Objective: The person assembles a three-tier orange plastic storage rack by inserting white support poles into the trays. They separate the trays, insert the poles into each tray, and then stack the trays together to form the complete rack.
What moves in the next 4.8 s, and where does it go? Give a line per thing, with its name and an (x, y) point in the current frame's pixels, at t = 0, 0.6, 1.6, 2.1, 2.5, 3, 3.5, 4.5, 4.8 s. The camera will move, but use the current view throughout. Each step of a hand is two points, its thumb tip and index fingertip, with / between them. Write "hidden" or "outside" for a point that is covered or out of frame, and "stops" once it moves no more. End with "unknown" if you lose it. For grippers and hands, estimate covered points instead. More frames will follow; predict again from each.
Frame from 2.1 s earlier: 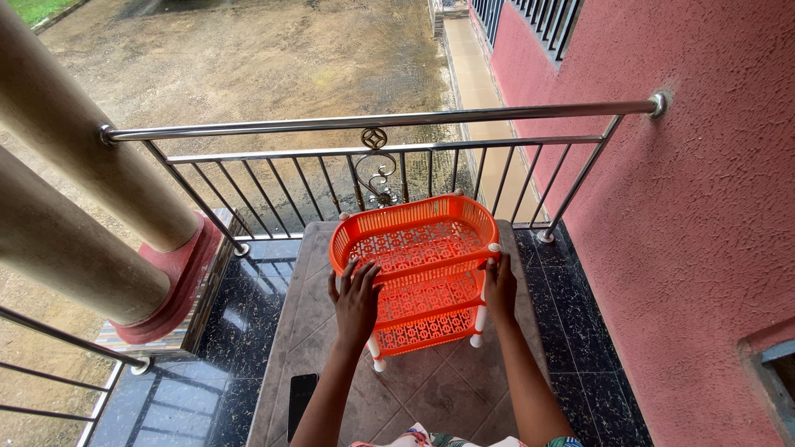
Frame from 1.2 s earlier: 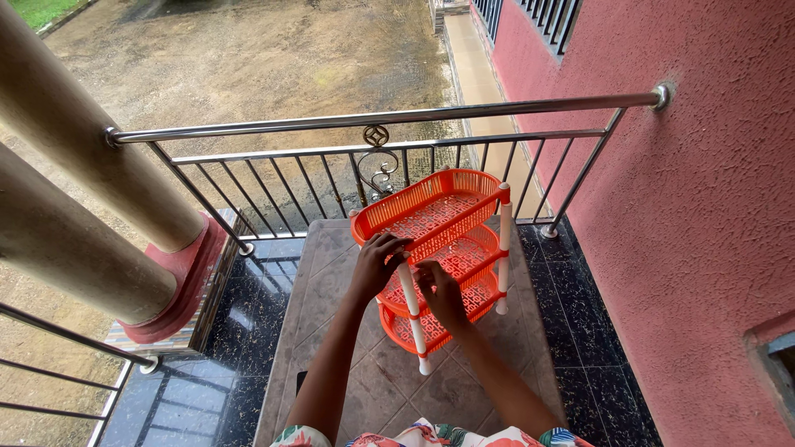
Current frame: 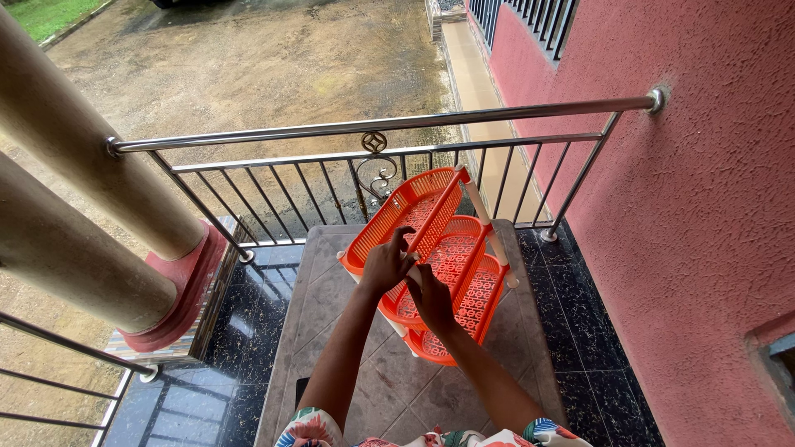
orange plastic tray with white caps: (402, 221) (391, 219) (406, 215) (415, 229) (441, 222) (408, 235) (404, 237) (400, 244) (394, 247)
orange tiered rack with white legs: (452, 288) (449, 284) (453, 286) (453, 300) (435, 295) (411, 300) (411, 301) (396, 307) (390, 310)
white support pole: (416, 277) (405, 278) (423, 268) (437, 291) (440, 289) (457, 245) (428, 225) stops
white support pole: (477, 202) (463, 196) (478, 198) (488, 214) (512, 261) (491, 276) (470, 291) (466, 292) (461, 303)
left hand: (420, 254)/(409, 234) (396, 238)/(389, 246) (422, 249)/(407, 240) (434, 280)/(416, 259) (410, 258)/(405, 248) (360, 268)/(369, 266) (400, 281)/(395, 270) (452, 289)/(447, 265) (474, 288)/(454, 279)
right hand: (407, 277)/(415, 269) (396, 275)/(408, 266) (416, 264)/(421, 257) (438, 266)/(441, 268) (448, 264)/(440, 269) (459, 230)/(462, 222) (428, 239)/(432, 207) (454, 290)/(472, 275) (445, 301)/(452, 301)

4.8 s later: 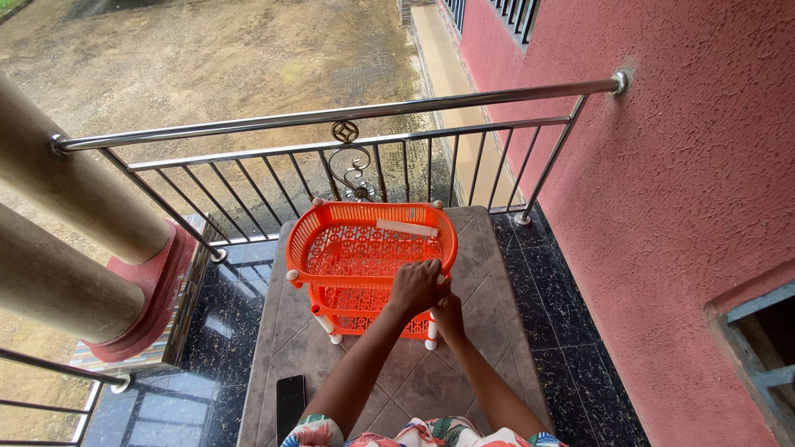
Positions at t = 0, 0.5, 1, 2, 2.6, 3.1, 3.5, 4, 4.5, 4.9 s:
left hand: (452, 282)/(432, 275) (440, 276)/(425, 274) (441, 277)/(420, 273) (441, 276)/(422, 275) (438, 271)/(418, 271) (437, 271)/(418, 272) (435, 267)/(417, 270) (436, 274)/(418, 275) stops

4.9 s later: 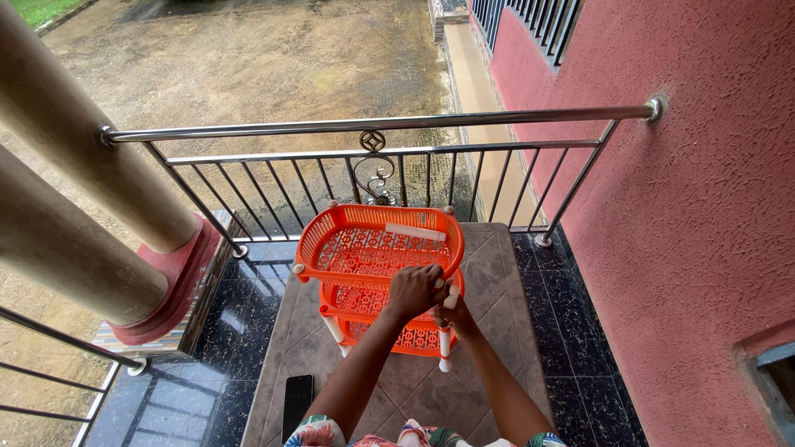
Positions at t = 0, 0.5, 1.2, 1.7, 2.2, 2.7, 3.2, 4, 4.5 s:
orange plastic tray with white caps: (379, 246) (377, 246) (373, 236) (370, 219) (369, 223) (378, 241) (381, 252) (378, 234) (393, 236)
orange tiered rack with white legs: (380, 317) (380, 317) (387, 308) (394, 291) (393, 296) (388, 314) (389, 323) (406, 311) (400, 318)
white support pole: (451, 299) (449, 301) (435, 286) (438, 245) (457, 225) (432, 241) (374, 230) stops
left hand: (450, 282)/(434, 280) (451, 279)/(433, 279) (445, 265)/(425, 262) (415, 236)/(407, 231) (401, 249)/(388, 248) (397, 279)/(385, 270) (381, 280)/(355, 240) (341, 239)/(318, 210) (350, 245)/(350, 213)
right hand: (434, 310)/(437, 305) (435, 296)/(436, 297) (427, 293)/(434, 286) (431, 257)/(432, 252) (453, 237)/(449, 224) (454, 233)/(453, 215) (444, 252)/(462, 226) (439, 270)/(443, 255) (436, 278)/(440, 271)

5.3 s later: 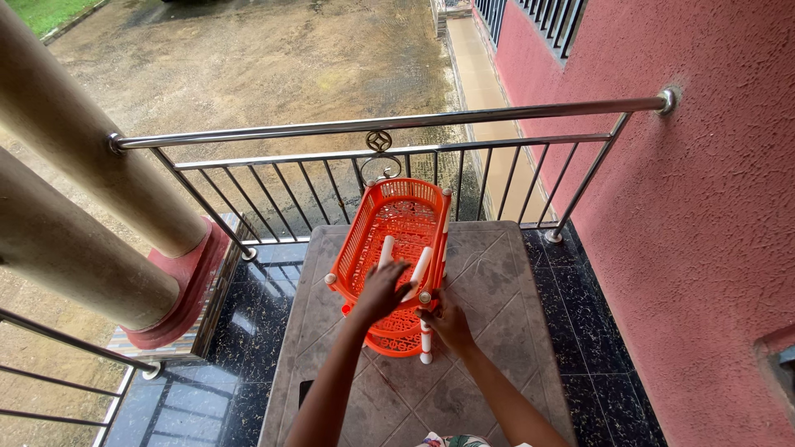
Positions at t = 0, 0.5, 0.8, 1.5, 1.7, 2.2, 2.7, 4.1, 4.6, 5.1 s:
orange plastic tray with white caps: (393, 242) (392, 240) (392, 230) (395, 223) (392, 222) (395, 223) (402, 225) (401, 228) (391, 224) (392, 220)
orange tiered rack with white legs: (397, 328) (396, 323) (397, 320) (402, 312) (401, 311) (402, 312) (398, 314) (398, 315) (404, 312) (402, 309)
left hand: (414, 284)/(409, 261) (421, 304)/(431, 279) (415, 284)/(426, 264) (420, 268)/(426, 246) (416, 263)/(410, 251) (420, 266)/(407, 257) (432, 259)/(407, 270) (436, 261)/(411, 278) (435, 250)/(416, 264) (430, 243)/(406, 262)
right hand: (418, 313)/(426, 298) (409, 310)/(416, 296) (408, 295)/(413, 283) (419, 284)/(412, 277) (414, 281)/(413, 279) (415, 281)/(416, 275) (404, 279)/(413, 291) (417, 279)/(418, 296) (414, 276)/(420, 270) (416, 267)/(410, 272)

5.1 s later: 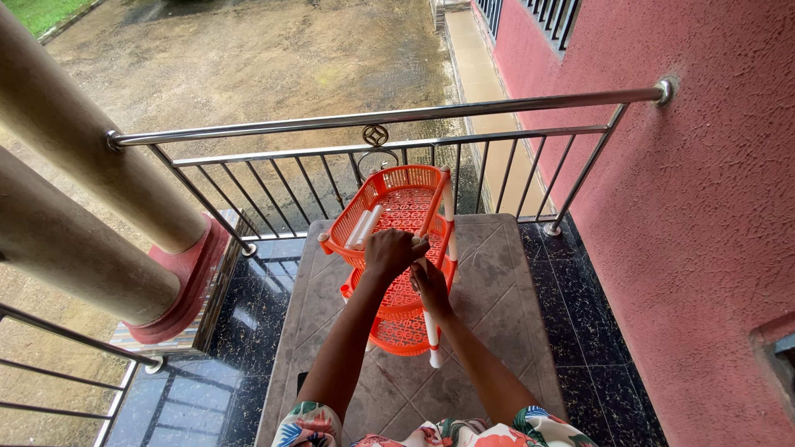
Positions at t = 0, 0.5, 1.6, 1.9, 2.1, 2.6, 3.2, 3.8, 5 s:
orange plastic tray with white caps: (389, 216) (383, 214) (380, 228) (382, 225) (406, 231) (408, 231) (405, 234) (417, 214) (461, 198)
orange tiered rack with white legs: (401, 304) (399, 302) (394, 305) (392, 309) (399, 318) (402, 319) (398, 320) (389, 292) (380, 308)
left hand: (427, 238)/(403, 257) (419, 239)/(396, 254) (356, 273)/(359, 269) (348, 264)/(352, 262) (352, 266)/(363, 263) (370, 275)/(372, 259) (419, 360)/(402, 340) (350, 291)/(360, 314) (374, 320)/(381, 347)
right hand: (413, 262)/(408, 267) (408, 272)/(408, 268) (382, 350)/(390, 336) (383, 362)/(387, 345) (379, 380)/(374, 362) (482, 269)/(490, 257) (466, 242)/(472, 221) (470, 244)/(488, 222) (469, 248)/(469, 246)

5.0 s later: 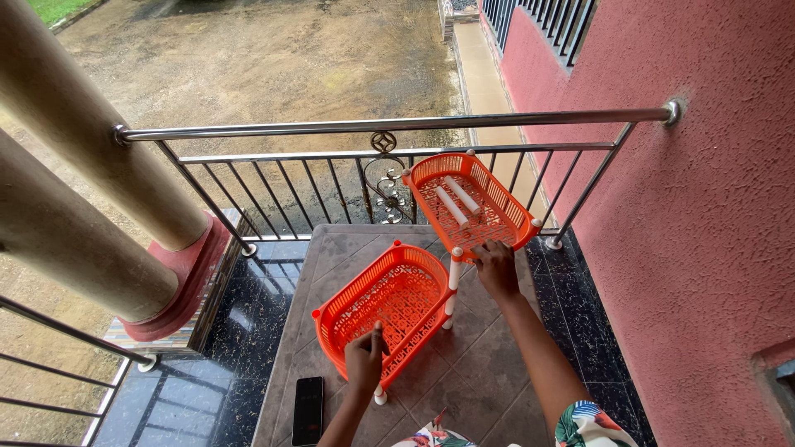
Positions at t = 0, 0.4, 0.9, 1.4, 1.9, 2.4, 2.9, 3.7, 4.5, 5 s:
orange plastic tray with white caps: (470, 206) (437, 208) (426, 210) (409, 200) (381, 183) (383, 187) (383, 184) (373, 203) (350, 228) (341, 245)
orange tiered rack with white legs: (385, 312) (392, 339) (408, 346) (419, 338) (421, 306) (432, 302) stops
left hand: (380, 324)/(385, 351) (461, 390)/(456, 407) (446, 340)/(449, 341) (380, 356)/(372, 352) (394, 333)/(384, 332) (403, 294)/(381, 265) (415, 226)/(416, 198) (424, 232)/(443, 207) (417, 234)/(426, 222) (415, 238)/(420, 229)
right hand: (476, 255)/(476, 253) (472, 253)/(465, 244) (466, 269)/(480, 251) (451, 247)/(463, 225) (449, 230)/(457, 207) (429, 227)/(440, 205) (430, 233)/(442, 209) (425, 232)/(433, 225) (418, 239)/(425, 226) (412, 243)/(417, 232)

